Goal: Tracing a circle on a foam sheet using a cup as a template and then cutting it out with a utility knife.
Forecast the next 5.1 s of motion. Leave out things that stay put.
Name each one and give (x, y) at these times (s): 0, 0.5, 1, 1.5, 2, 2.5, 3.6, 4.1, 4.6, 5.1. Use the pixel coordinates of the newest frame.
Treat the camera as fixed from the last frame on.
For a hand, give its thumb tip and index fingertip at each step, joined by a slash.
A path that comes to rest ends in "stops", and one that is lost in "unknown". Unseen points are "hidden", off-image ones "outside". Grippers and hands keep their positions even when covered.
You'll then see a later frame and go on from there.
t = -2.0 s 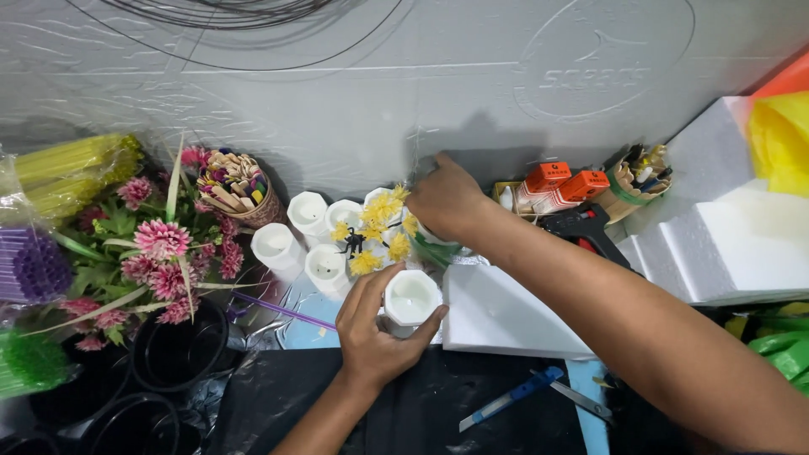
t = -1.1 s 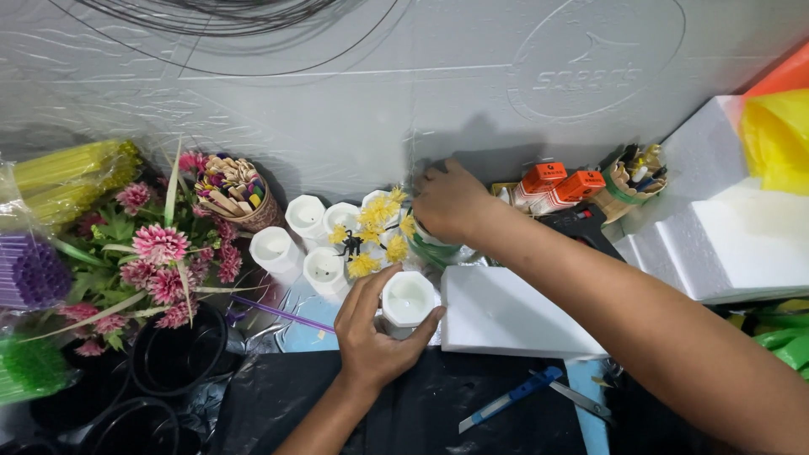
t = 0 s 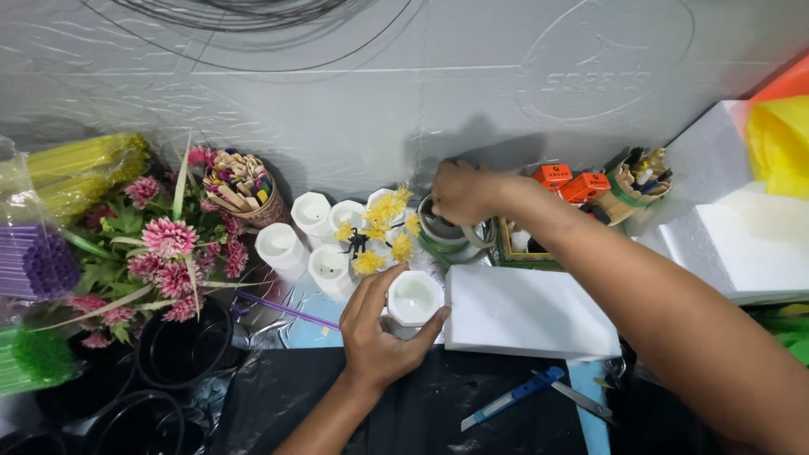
small white faceted cup: (413, 301) (408, 301) (395, 305) (394, 310) (395, 310) (391, 304) (404, 305) (402, 326) (402, 314) (428, 316)
black tape roll: hidden (453, 187) (406, 303) (401, 308) (409, 308) (413, 305) (534, 247) (565, 286) (518, 308) (507, 305)
left hand: (444, 305)/(406, 267) (440, 302)/(403, 267) (418, 303)/(394, 268) (431, 305)/(396, 269) (410, 301)/(398, 271) (418, 303)/(398, 269) (443, 318)/(402, 265) (422, 345)/(400, 295) (423, 337)/(392, 282) (443, 346)/(424, 278)
right hand: (444, 202)/(457, 198) (456, 183)/(459, 196) (408, 335)/(400, 276) (399, 341)/(394, 281) (410, 343)/(405, 284) (416, 339)/(415, 277) (526, 274)/(565, 197) (562, 304)/(584, 245) (516, 331)/(527, 264) (510, 326)/(522, 265)

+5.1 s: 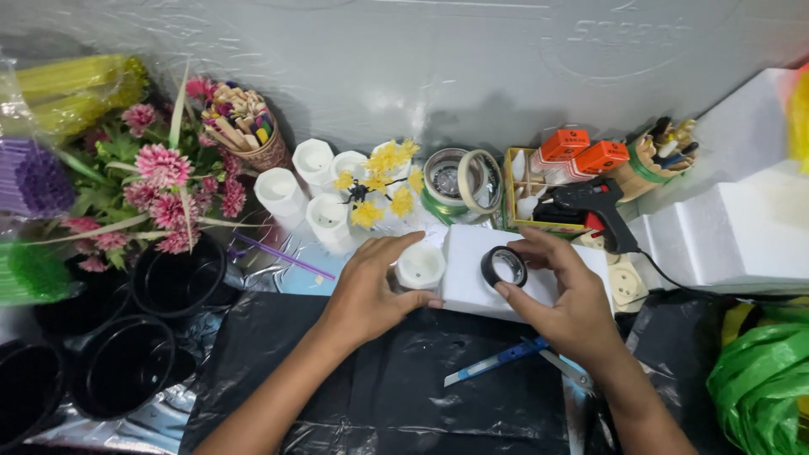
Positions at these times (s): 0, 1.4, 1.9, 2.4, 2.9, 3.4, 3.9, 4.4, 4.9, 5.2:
small white faceted cup: (418, 268) (403, 265) (369, 240) stops
black tape roll: (503, 268) (508, 261) (514, 258) (541, 253) (621, 225) (596, 251) (519, 283) (543, 289) (669, 282) (640, 283)
white rectangular foam sheet: (526, 274) (526, 274) (526, 274) (526, 281) (523, 254) (464, 230) (439, 221) (471, 206) (494, 248) (490, 259)
left hand: (433, 302)/(420, 233) (419, 292)/(413, 236) (466, 289)/(436, 260) (462, 292)/(431, 256) (439, 285)/(421, 240) (371, 277)/(347, 230) (348, 262)/(314, 213) (373, 235)/(347, 190) (403, 287)/(384, 235) (402, 292)/(392, 245)
right hand: (503, 288)/(524, 229) (501, 281)/(524, 220) (508, 279)/(532, 217) (539, 279)/(574, 210) (626, 254)/(676, 203) (627, 243)/(580, 224) (486, 288)/(502, 256) (511, 295)/(528, 277) (617, 273)/(625, 267) (604, 273)/(592, 256)

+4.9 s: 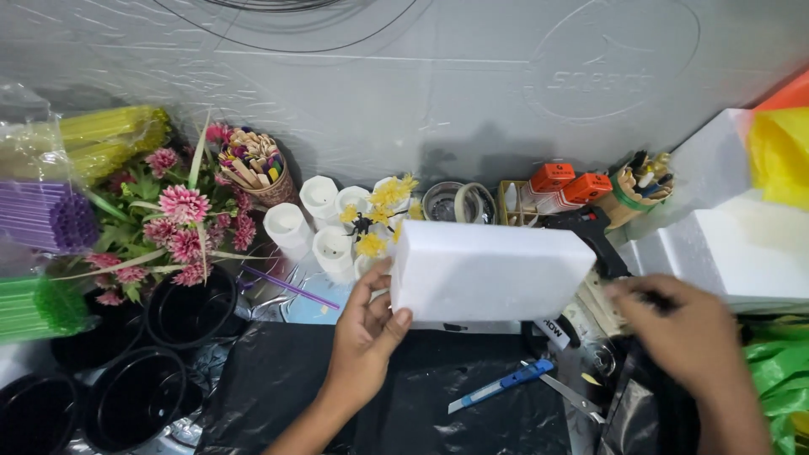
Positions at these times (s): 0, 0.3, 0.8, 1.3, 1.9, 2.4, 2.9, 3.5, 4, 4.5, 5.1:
black tape roll: (655, 301) (629, 301) (508, 290) (456, 282) (444, 286) (440, 284) (439, 285) (434, 284) stops
white rectangular foam sheet: (490, 272) (486, 282) (477, 298) (503, 287) (501, 288) (499, 290) (498, 295) (491, 300) stops
black pen with white end: hidden hidden hidden hidden hidden hidden hidden hidden hidden (648, 177) (667, 163)
left hand: (406, 310)/(388, 262) (406, 315)/(395, 271) (416, 295)/(420, 278) (427, 284)/(433, 261) (429, 296)/(431, 263) (433, 298)/(432, 266) (439, 298)/(437, 275) (445, 318)/(426, 260) (443, 307)/(427, 266) stops
right hand: (607, 293)/(614, 288) (593, 293)/(582, 277) (510, 276)/(496, 268) (431, 335)/(455, 254) (439, 321)/(450, 257) (434, 319)/(444, 261) (436, 315)/(438, 260) (440, 316)/(435, 255) (586, 220)/(583, 201) (650, 182)/(644, 193) (673, 150)/(687, 157)

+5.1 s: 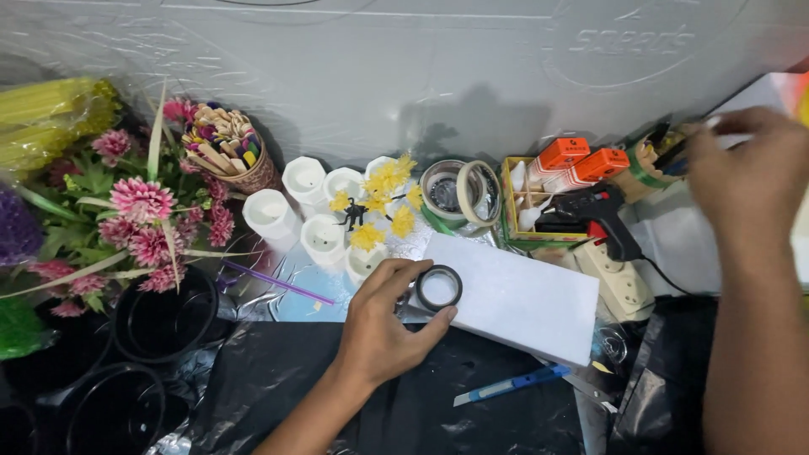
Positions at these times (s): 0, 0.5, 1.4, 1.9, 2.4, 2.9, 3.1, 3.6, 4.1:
black tape roll: (439, 287) (434, 287) (434, 287) (430, 290) (427, 287) (421, 287) stops
black pen with white end: (689, 136) (699, 134) (480, 264) (554, 231) (513, 262) stops
left hand: (451, 308)/(434, 262) (447, 306)/(417, 244) (424, 299)/(433, 327) (401, 279)/(421, 271) (451, 315)/(427, 258) (441, 311)/(422, 263) stops
right hand: (696, 122)/(712, 130) (769, 149)/(723, 139) (457, 271)/(446, 284) (547, 215)/(525, 234) (512, 229)/(496, 252) (510, 231)/(493, 255) stops

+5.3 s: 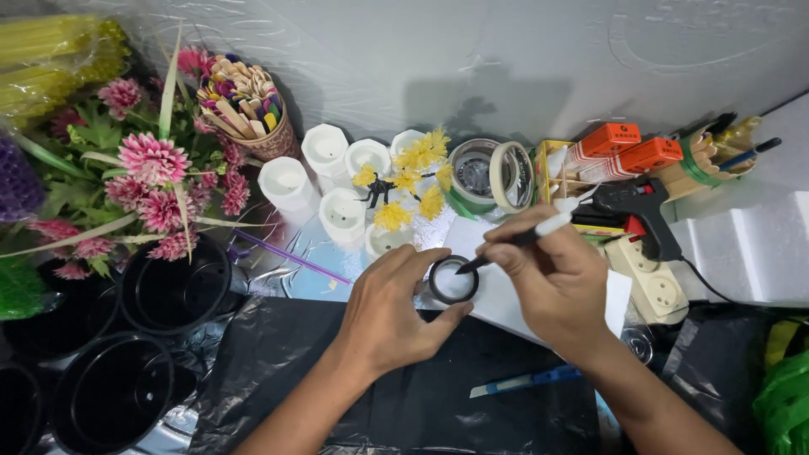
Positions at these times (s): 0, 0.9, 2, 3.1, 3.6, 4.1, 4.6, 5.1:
black tape roll: (453, 279) (452, 279) (447, 278) (451, 281) (445, 284) (444, 286) (443, 287) (446, 261)
black pen with white end: (516, 243) (479, 254) (465, 286) (443, 237) (431, 246) (431, 256) (436, 266) (587, 217)
left hand: (462, 305)/(450, 251) (462, 305)/(452, 253) (455, 309)/(450, 254) (457, 304)/(439, 277) (459, 304)/(436, 290) (462, 305)/(444, 278) (463, 308)/(445, 281) (459, 288)/(434, 234)
right hand: (487, 243)/(485, 239) (454, 254)/(448, 245) (436, 284)/(437, 272) (437, 249)/(447, 256) (432, 262)/(444, 260) (429, 264)/(432, 255) (426, 268)/(431, 262) (532, 231)/(544, 218)

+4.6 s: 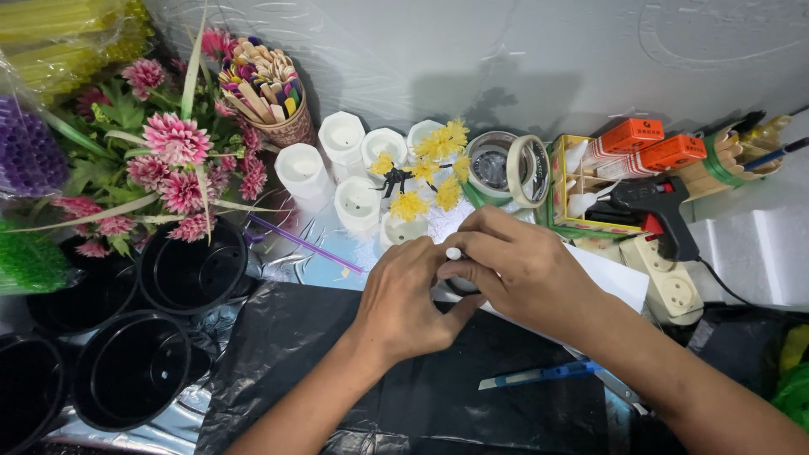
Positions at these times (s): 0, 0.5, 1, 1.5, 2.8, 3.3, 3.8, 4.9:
black tape roll: (459, 278) (464, 251) (487, 256) (556, 263) (557, 256) (557, 256) (553, 254) (505, 160)
black pen with white end: (454, 255) (616, 208) (725, 197) (714, 203) (783, 183) hidden hidden hidden
left hand: (477, 300)/(460, 272) (476, 279)/(453, 224) (506, 286)/(476, 225) (569, 301)/(553, 223) (677, 287)/(661, 136) (413, 439)/(454, 415) unknown
right hand: (444, 258)/(449, 252) (558, 221)/(570, 210) (678, 200)/(671, 177) (719, 189)/(684, 187) (783, 172)/(758, 178) outside (578, 248)/(582, 222) (504, 138)/(498, 145)

